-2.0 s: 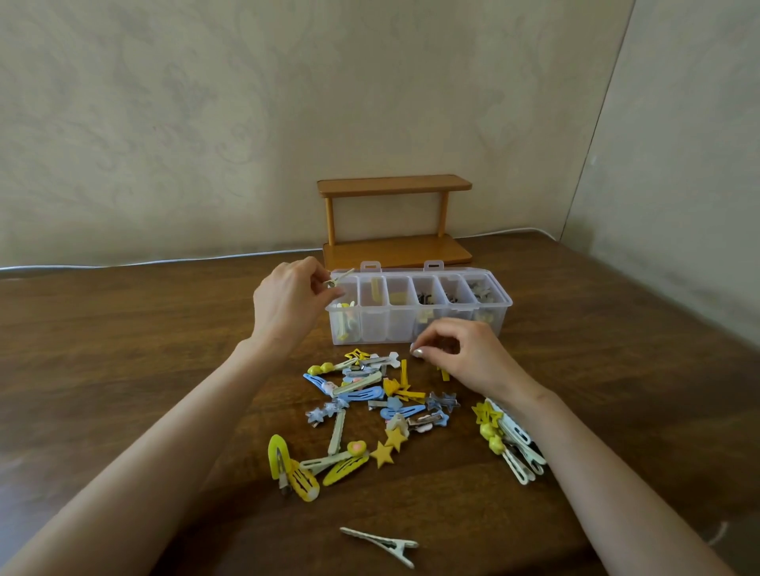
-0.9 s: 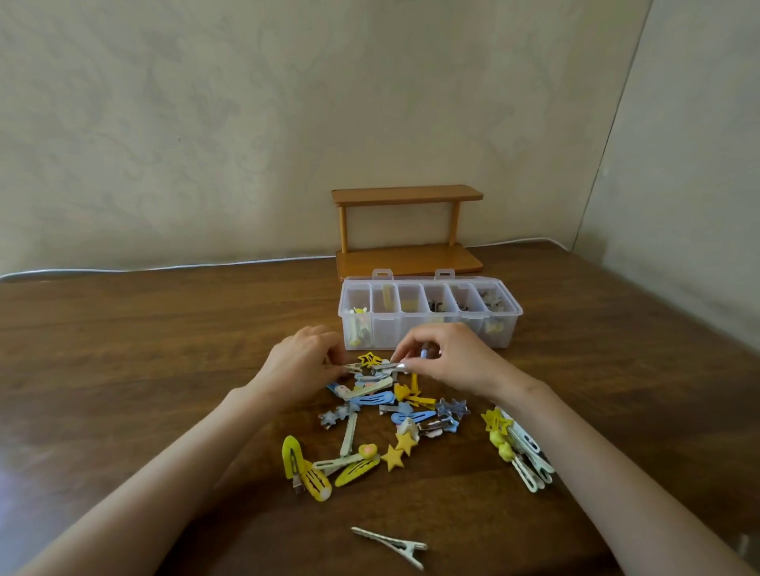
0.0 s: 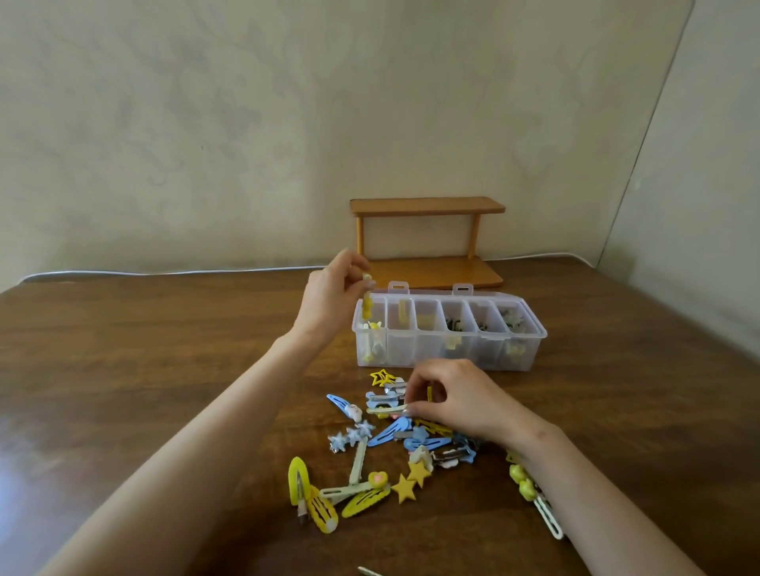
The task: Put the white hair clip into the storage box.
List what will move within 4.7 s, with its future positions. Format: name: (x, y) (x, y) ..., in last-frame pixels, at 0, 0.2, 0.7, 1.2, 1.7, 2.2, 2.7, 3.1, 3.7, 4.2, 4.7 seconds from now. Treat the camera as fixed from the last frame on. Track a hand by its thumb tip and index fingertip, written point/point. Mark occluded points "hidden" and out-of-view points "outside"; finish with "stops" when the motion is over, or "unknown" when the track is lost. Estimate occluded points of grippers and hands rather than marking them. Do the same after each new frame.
white hair clip with yellow beads: (368, 299) (370, 335) hidden hidden hidden hidden hidden hidden hidden hidden hidden
white hair clip with yellow ornament: (387, 410) (387, 407) (411, 352) (423, 331) (373, 287) hidden hidden hidden hidden hidden hidden
pale straight hair clip: (359, 461) (359, 461) (359, 461) (359, 461) (359, 461) (359, 461) (359, 461) (359, 461) (358, 464) (373, 423) (396, 349)
white hair clip with yellow heart: (353, 488) (353, 488) (353, 488) (353, 488) (353, 488) (353, 488) (353, 488) (353, 488) (353, 488) (368, 486) (371, 438)
left hand: (371, 281)/(368, 270) (365, 285)/(363, 284) (412, 325)/(412, 321) (426, 328)/(420, 323) (379, 280)/(365, 267) (365, 283)/(358, 280) (375, 299)/(372, 295) (345, 386)/(335, 383) (330, 491)/(343, 455) (358, 492)/(355, 458) (361, 425)/(354, 418)
right hand: (399, 409)/(403, 402) (399, 405)/(402, 399) (422, 355)/(426, 355) (431, 343)/(429, 344) (441, 339)/(435, 340) (438, 342)/(434, 343) (430, 349)/(427, 352) (425, 357)/(420, 358) (364, 462)/(342, 456) (383, 423)/(389, 417) (398, 348)/(387, 334)

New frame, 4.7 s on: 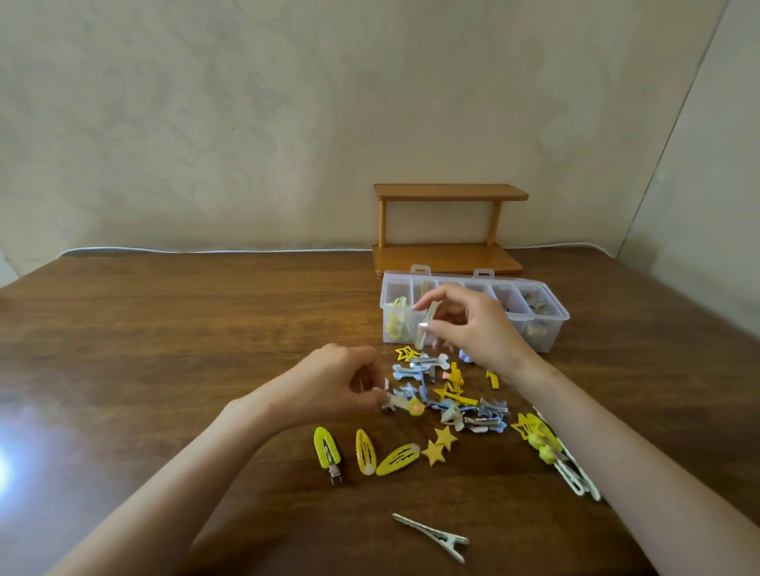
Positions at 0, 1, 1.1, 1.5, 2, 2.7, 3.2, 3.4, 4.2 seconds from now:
white hair clip with yellow heart: (404, 403) (385, 352) (383, 349) (402, 313) (401, 292) hidden hidden hidden hidden
left hand: (392, 393)/(385, 386) (371, 339)/(365, 334) (371, 337)/(359, 330) (369, 333)/(368, 328) (365, 336)/(371, 336) (376, 350)/(381, 348) (382, 357)/(389, 356) (400, 365)/(407, 363) (512, 432)/(508, 409)
right hand: (427, 324)/(416, 309) (399, 265)/(396, 263) (381, 307)/(381, 303) (404, 332)/(387, 298) (395, 275)/(388, 272) (470, 327)/(460, 322) (557, 419)/(559, 415) (571, 470)/(583, 457) (527, 443)/(536, 416)

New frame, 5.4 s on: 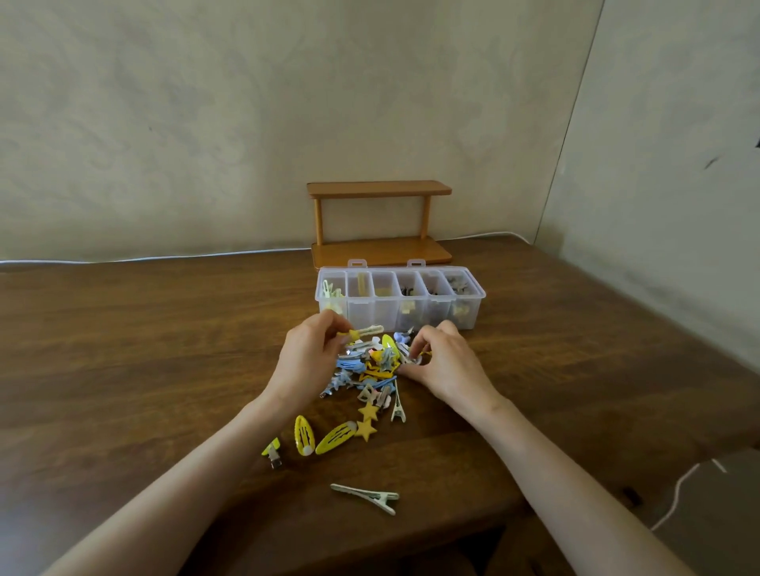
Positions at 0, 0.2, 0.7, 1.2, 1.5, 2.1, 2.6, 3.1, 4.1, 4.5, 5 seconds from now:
white hair clip with yellow star: (366, 331) (360, 323) (326, 268) (332, 290) hidden hidden hidden hidden hidden hidden hidden
white alligator hair clip: hidden (413, 362) (406, 348) (404, 330) (395, 323) (332, 291) hidden hidden hidden hidden hidden
white alligator hair clip: (398, 405) (398, 405) (398, 405) (398, 405) (398, 405) (398, 405) (398, 405) (397, 403) (323, 284) (332, 286) hidden
left hand: (342, 334)/(350, 329) (341, 330)/(346, 325) (320, 271)/(315, 269) (320, 267)/(316, 271) (321, 291)/(321, 290) (301, 298)/(303, 294) (329, 313)/(332, 308) (345, 328)/(348, 324) (324, 283)/(304, 286) (321, 274)/(315, 277) (342, 284)/(337, 298)
right hand: (395, 365)/(410, 352) (404, 363)/(413, 356) (415, 345)/(419, 345) (421, 338)/(414, 329) (409, 329)/(408, 319) (338, 286)/(343, 273) (404, 316)/(397, 312) (399, 403)/(395, 398) (405, 337)/(399, 326) (408, 341)/(400, 333) (407, 342)/(399, 341)

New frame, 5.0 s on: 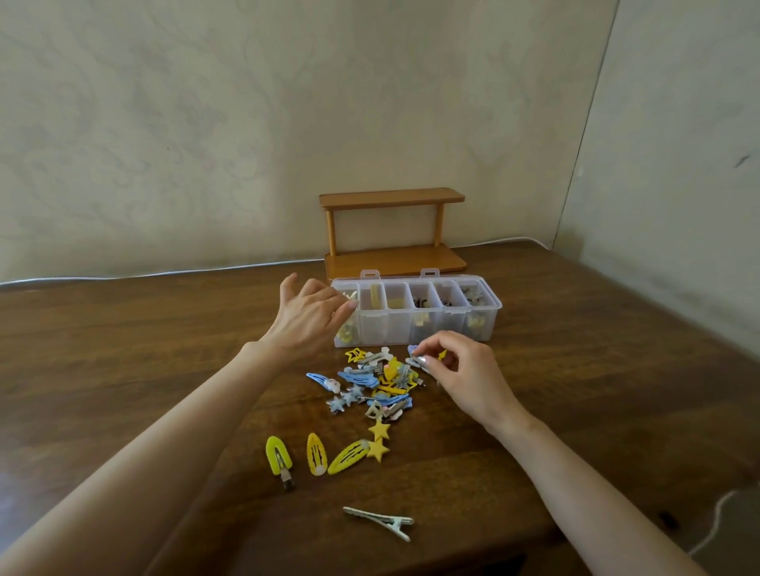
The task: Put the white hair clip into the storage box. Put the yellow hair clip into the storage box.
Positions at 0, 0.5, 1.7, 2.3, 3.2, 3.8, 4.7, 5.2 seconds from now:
white alligator hair clip: (382, 520) (382, 520) (384, 329) (336, 275) hidden hidden hidden hidden
yellow oval alligator hair clip: (279, 458) (279, 458) (279, 458) (279, 458) (279, 458) (298, 447) (343, 354) (371, 289)
yellow snap hair clip: (349, 456) (349, 456) (349, 456) (349, 456) (349, 456) (346, 456) (397, 339) (404, 328)
left hand: (353, 297)/(349, 311) (363, 357)/(367, 344) (364, 326)/(362, 324) (325, 270)/(321, 276) (330, 334)/(317, 318) (308, 475)/(316, 439) (351, 343)/(350, 329) (370, 270)/(369, 261)
right hand: (421, 356)/(412, 355) (411, 366)/(404, 363) (399, 338)/(409, 337) (404, 318)/(402, 320) (392, 339)/(392, 343) (345, 461)/(344, 433) (401, 343)/(403, 340) (418, 330)/(409, 326)

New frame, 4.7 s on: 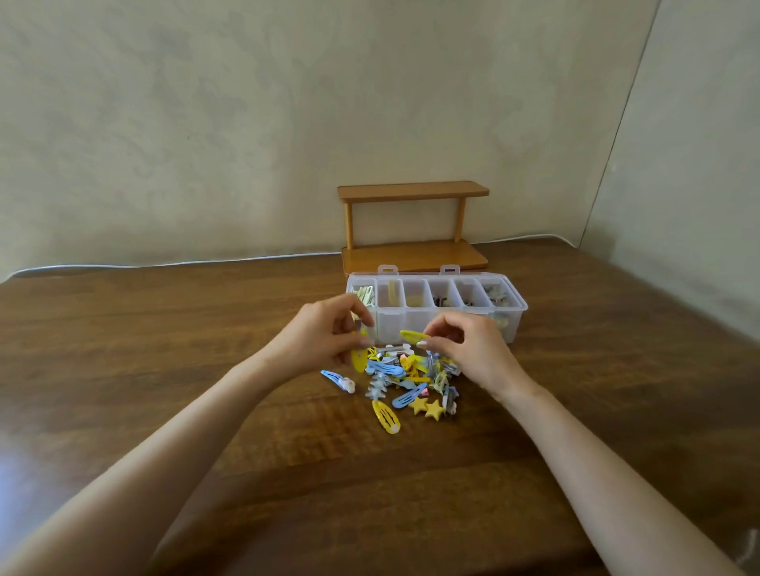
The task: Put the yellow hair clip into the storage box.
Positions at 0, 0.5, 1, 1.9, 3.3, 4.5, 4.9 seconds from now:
yellow oval alligator hair clip: (360, 353) (389, 285) hidden hidden hidden hidden hidden
yellow snap hair clip: (416, 338) (424, 327) (424, 323) (394, 294) hidden hidden hidden
yellow star hair clip: (461, 357) (461, 357) (461, 357) (461, 357) (428, 342) hidden hidden
left hand: (368, 341)/(368, 327) (389, 266)/(388, 256) (414, 316)/(410, 313) (391, 277)/(377, 281) (416, 339)/(413, 331) (364, 304)/(361, 297) (360, 348)/(359, 334)
right hand: (420, 343)/(422, 341) (437, 331)/(429, 325) (437, 325)/(431, 322) (465, 334)/(458, 332) (441, 349)/(437, 346) (438, 342)/(433, 338) (441, 338)/(431, 328)

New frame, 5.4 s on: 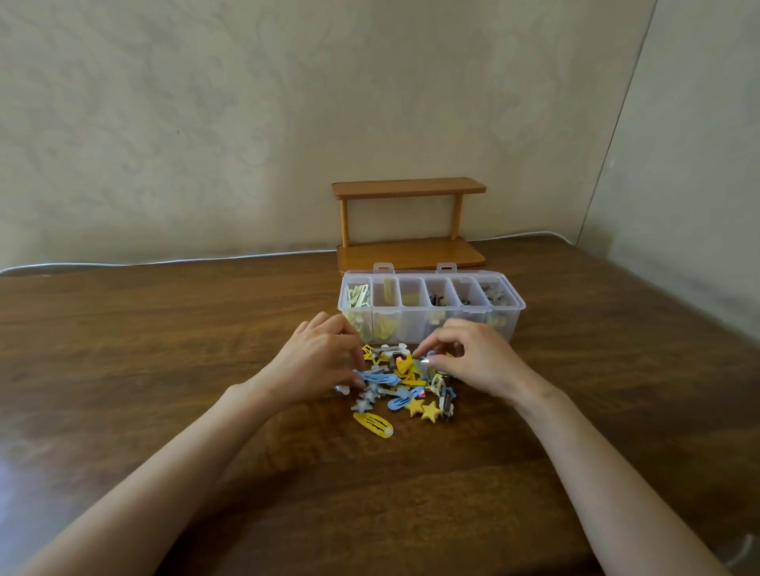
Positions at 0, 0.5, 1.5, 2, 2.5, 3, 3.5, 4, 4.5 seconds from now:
yellow star hair clip: (368, 353) (368, 353) (357, 356) (389, 294) hidden hidden hidden hidden hidden
yellow star hair clip: hidden hidden (376, 359) (376, 359) (376, 359) (379, 359) (377, 314) (389, 290) hidden
left hand: (369, 379)/(367, 362) (371, 367)/(363, 367) (359, 358)/(362, 341) (391, 274)/(389, 264) (382, 337)/(373, 327) (386, 366)/(369, 354) (376, 314)/(370, 309) (385, 268)/(378, 256) (392, 369)/(389, 354)
right hand: (422, 360)/(414, 357) (425, 363)/(414, 354) (417, 356)/(413, 355) (423, 348)/(419, 346) (426, 342)/(421, 342) (430, 339)/(424, 342) (450, 321)/(444, 321) (440, 331)/(433, 328) (429, 373)/(416, 369)

